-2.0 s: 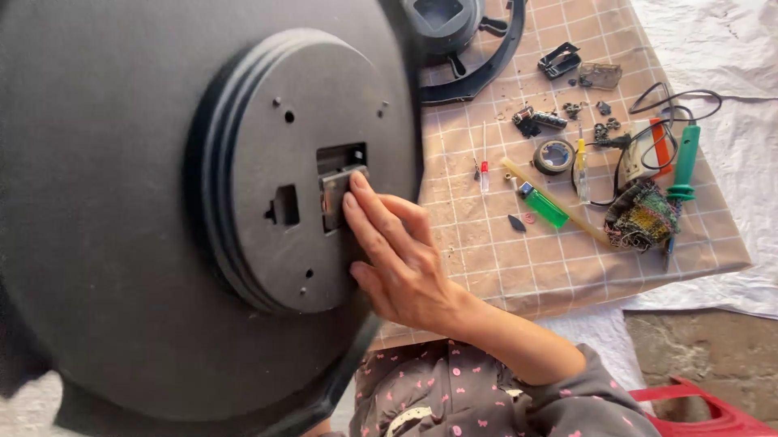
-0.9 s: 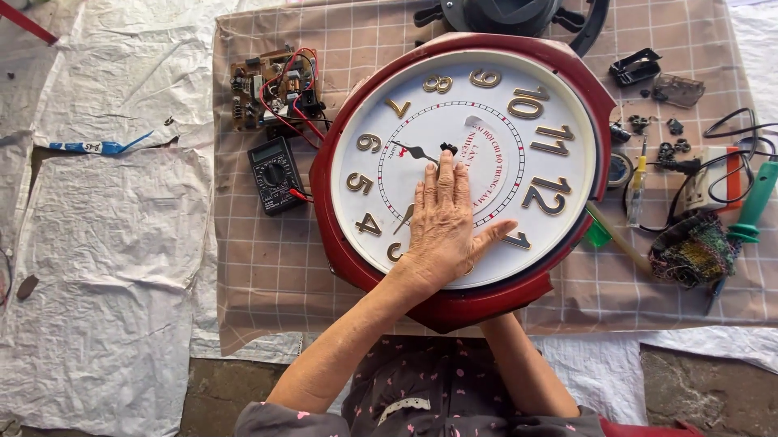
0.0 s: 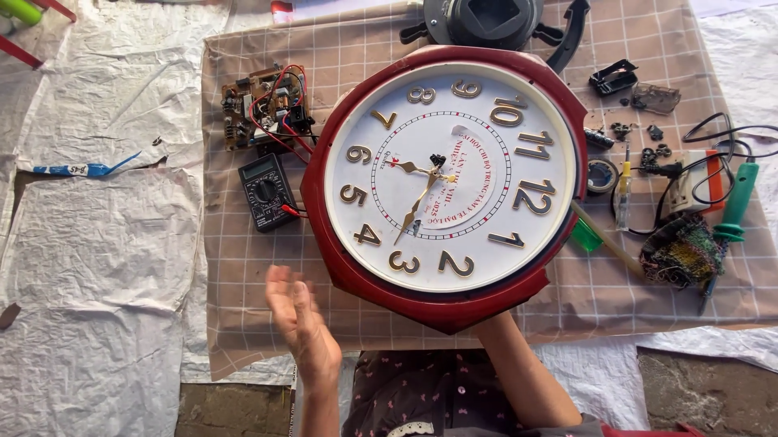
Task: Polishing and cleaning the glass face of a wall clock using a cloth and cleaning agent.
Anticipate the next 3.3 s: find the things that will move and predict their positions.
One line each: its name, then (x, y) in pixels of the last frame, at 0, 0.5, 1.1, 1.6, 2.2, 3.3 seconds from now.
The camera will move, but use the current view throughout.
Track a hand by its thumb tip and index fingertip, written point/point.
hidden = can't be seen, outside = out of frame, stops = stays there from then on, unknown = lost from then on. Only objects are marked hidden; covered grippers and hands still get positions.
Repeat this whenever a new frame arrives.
dark multicolored cloth: (681, 252) (681, 252) (681, 252) (681, 252) (681, 252) (486, 140)
left hand: (307, 283)/(282, 261) (359, 261)/(363, 246) (372, 264)/(370, 249) (375, 268)/(373, 254) (368, 309)/(372, 301) (456, 256)/(451, 214)
right hand: (477, 262)/(467, 246) (513, 261)/(503, 244) (520, 254)/(501, 233) (523, 255)/(495, 240) (693, 271)/(737, 249) (480, 146)/(476, 131)

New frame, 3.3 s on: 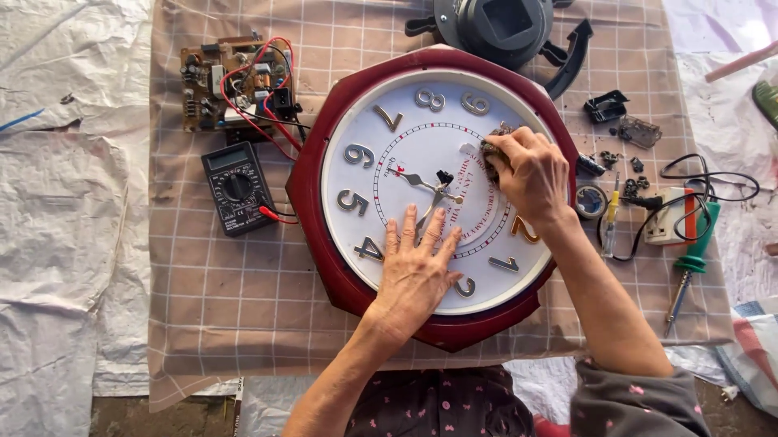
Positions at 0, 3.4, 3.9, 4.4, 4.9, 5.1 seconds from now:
dark multicolored cloth: (496, 155) (483, 235) (486, 235) (485, 244) (485, 260) (490, 259)
left hand: (459, 277)/(455, 231) (480, 293)/(480, 248) (482, 292)/(482, 247) (474, 296)/(482, 252) (467, 288)/(469, 277) (471, 269)/(498, 252)

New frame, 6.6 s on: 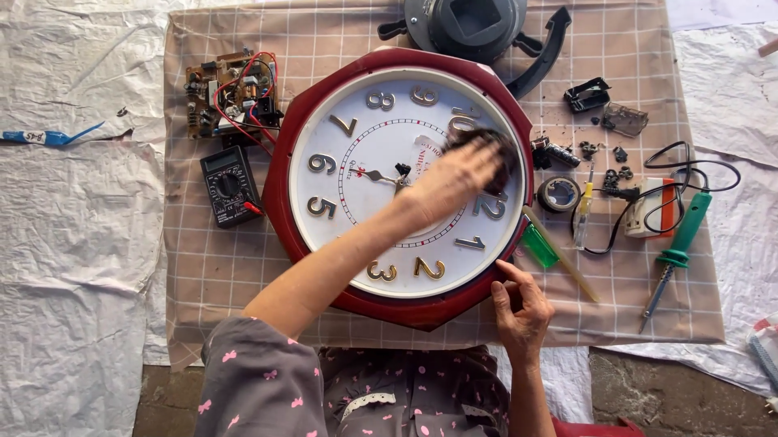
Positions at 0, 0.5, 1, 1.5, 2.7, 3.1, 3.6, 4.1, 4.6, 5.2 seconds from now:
dark multicolored cloth: (483, 159) (417, 252) (475, 238) (371, 261) (369, 235) (414, 266) (568, 205) (564, 123) stops
left hand: (455, 173)/(499, 158) (396, 276)/(428, 258) (479, 286)/(487, 243) (375, 313)/(371, 273) (374, 295)/(363, 244) (415, 316)/(417, 289) (395, 232)/(399, 210) (375, 163)/(377, 161) (363, 166)/(376, 168) (370, 174)/(382, 177)
right hand: (496, 283)/(502, 264) (491, 284)/(498, 266) (492, 284)/(498, 266) (484, 285)/(485, 278) (496, 283)/(495, 273) (470, 311)/(505, 285) (578, 197)/(576, 188) (531, 168)/(528, 148) (532, 168)/(524, 163) (528, 170)/(518, 166)

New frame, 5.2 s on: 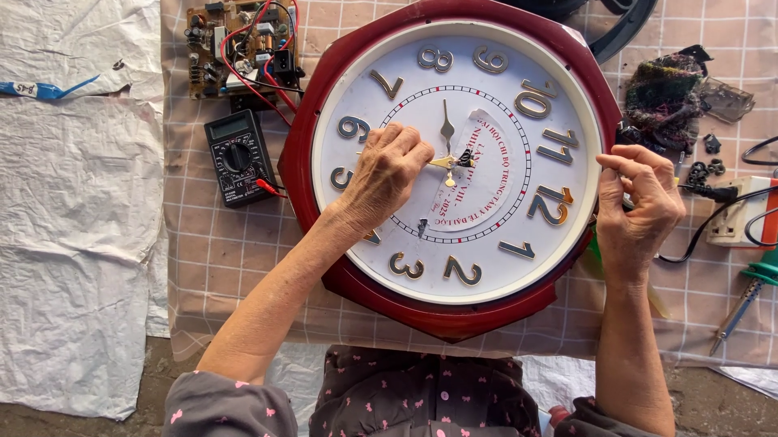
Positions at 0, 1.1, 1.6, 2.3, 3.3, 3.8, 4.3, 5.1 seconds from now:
left hand: (406, 156)/(421, 161) (415, 155)/(425, 162) (428, 171)/(442, 165) (421, 173)/(430, 171) (426, 183)/(447, 166) (420, 167)/(448, 163) (428, 175)/(449, 162) (425, 175)/(451, 163)
right hand: (612, 164)/(599, 158) (481, 179)/(457, 165) (477, 185)/(459, 171) (470, 186)/(459, 175) (494, 179)/(471, 162) (569, 173)/(551, 160) (537, 178)/(520, 164) (472, 186)/(465, 173)

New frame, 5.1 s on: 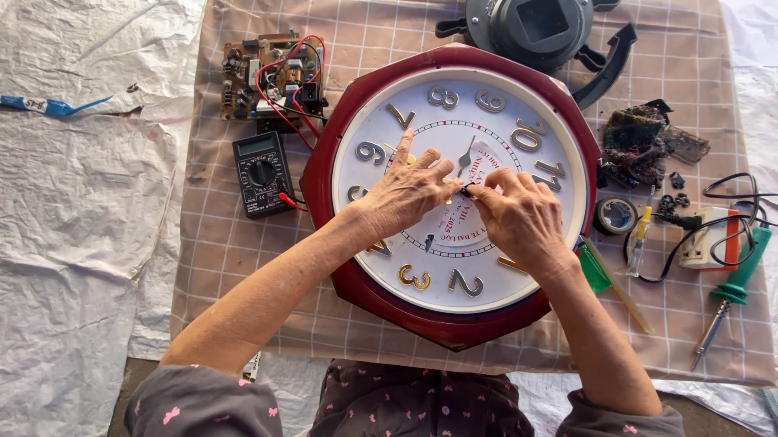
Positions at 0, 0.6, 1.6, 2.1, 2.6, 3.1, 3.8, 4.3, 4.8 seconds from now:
left hand: (434, 193)/(458, 183) (435, 194)/(459, 185) (429, 201)/(458, 188) (429, 202)/(459, 189) (430, 200)/(462, 189) (431, 200)/(458, 190) (420, 180)/(465, 182) (427, 195)/(461, 180) (427, 200)/(461, 180)
right hand: (478, 203)/(471, 192) (463, 211)/(469, 194) (454, 221)/(471, 194) (457, 223)/(471, 194) (459, 225)/(473, 193) (459, 226)/(473, 195) (461, 229)/(471, 191) (462, 226)/(475, 181) (499, 241)/(494, 215)

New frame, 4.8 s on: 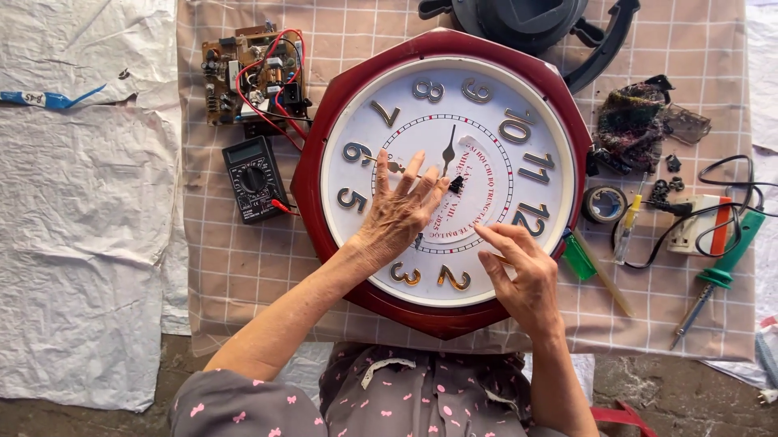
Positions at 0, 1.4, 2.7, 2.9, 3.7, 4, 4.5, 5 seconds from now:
right hand: (480, 251)/(474, 227) (500, 296)/(491, 281) (460, 214)/(448, 190) (461, 213)/(451, 189) (458, 216)/(451, 192) (458, 216)/(452, 192) outside outside

